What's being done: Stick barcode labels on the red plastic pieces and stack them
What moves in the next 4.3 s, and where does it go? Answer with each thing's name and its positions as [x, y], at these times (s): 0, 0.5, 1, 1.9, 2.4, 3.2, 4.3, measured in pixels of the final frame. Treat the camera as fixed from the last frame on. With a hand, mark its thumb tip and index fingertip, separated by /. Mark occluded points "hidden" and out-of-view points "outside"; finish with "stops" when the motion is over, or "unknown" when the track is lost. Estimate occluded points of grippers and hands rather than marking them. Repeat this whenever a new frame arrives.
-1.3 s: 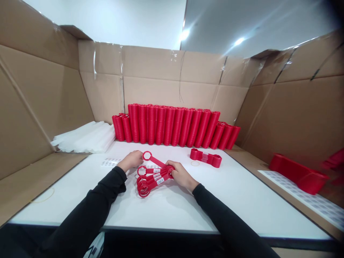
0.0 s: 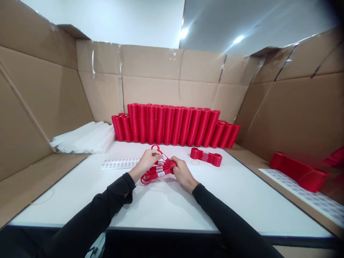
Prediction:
white barcode label: [163, 157] [164, 157] [164, 157] [162, 158] [158, 159] [155, 164] hidden
white barcode label: hidden hidden hidden hidden hidden [140, 158] [163, 155]
left hand: [163, 156]/[163, 159] [163, 156]/[163, 158] [164, 155]/[163, 158] [155, 149]/[155, 149] [150, 152]/[150, 154] [140, 156]/[141, 157] [162, 155]/[159, 159]

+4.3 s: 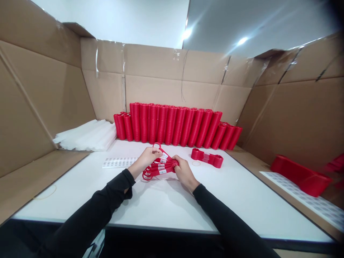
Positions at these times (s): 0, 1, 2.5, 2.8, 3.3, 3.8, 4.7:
small bunch of red plastic pieces: [161, 166] [161, 168] [166, 176] [167, 175] [167, 175] [173, 171] [179, 165]
left hand: [163, 154]/[161, 158] [166, 155]/[163, 156] [164, 165]/[166, 166] [166, 165]/[167, 167] [164, 165]/[165, 169] [174, 178]/[171, 175] [165, 166]/[168, 164]
right hand: [177, 167]/[172, 165] [176, 168]/[170, 165] [178, 172]/[178, 170] [180, 171]/[178, 169] [181, 172]/[177, 170] [186, 169]/[181, 167] [192, 171]/[186, 159]

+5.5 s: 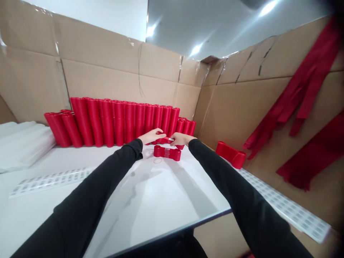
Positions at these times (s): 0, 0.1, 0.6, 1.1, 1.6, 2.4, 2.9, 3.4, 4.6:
small bunch of red plastic pieces: [164, 140] [165, 144] [169, 146] [161, 146] [159, 147] [161, 149] [161, 150] [161, 151] [163, 148]
stack of labeled red plastic pieces: [167, 153] [167, 153] [168, 153] [161, 152] [157, 154] [160, 157] [160, 158] [160, 158] [163, 155]
left hand: [166, 136]/[164, 134] [163, 134]/[163, 136] [162, 140]/[161, 143] [154, 142]/[154, 143] [152, 143]/[152, 144] [153, 144]/[153, 146] [154, 144]/[154, 146] [153, 144]/[154, 146] [152, 142]/[154, 144]
right hand: [171, 146]/[172, 146] [170, 148]/[171, 147] [173, 149]/[171, 145] [160, 163]/[158, 165] [163, 155]/[164, 155] [172, 152]/[171, 144] [169, 157]/[172, 150] [169, 168]/[166, 157] [170, 155]/[168, 148]

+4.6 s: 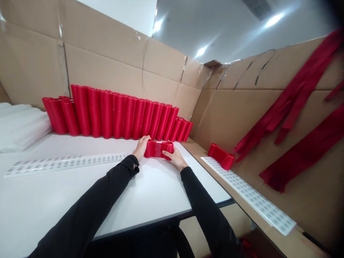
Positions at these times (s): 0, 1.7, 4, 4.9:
banded stack of unlabeled red plastic pieces: [221, 156] [221, 156] [219, 155] [134, 150]
left hand: [149, 137]/[150, 140] [161, 117]/[164, 117] [149, 231]/[147, 238] [151, 234]/[145, 233]
right hand: [165, 152]/[164, 145] [122, 120]/[119, 116] [220, 159]/[226, 155] [137, 145]/[139, 134]

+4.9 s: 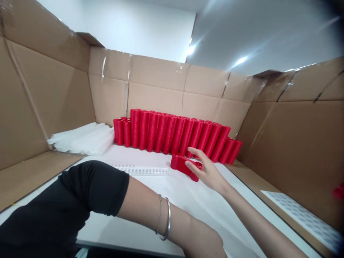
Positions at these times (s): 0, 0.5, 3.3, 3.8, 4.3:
left hand: outside [207, 250]/[198, 247] [236, 193]/[237, 203] [193, 202]/[171, 193] [222, 194]/[217, 190]
right hand: [187, 163]/[187, 151] [176, 226]/[161, 216] unknown

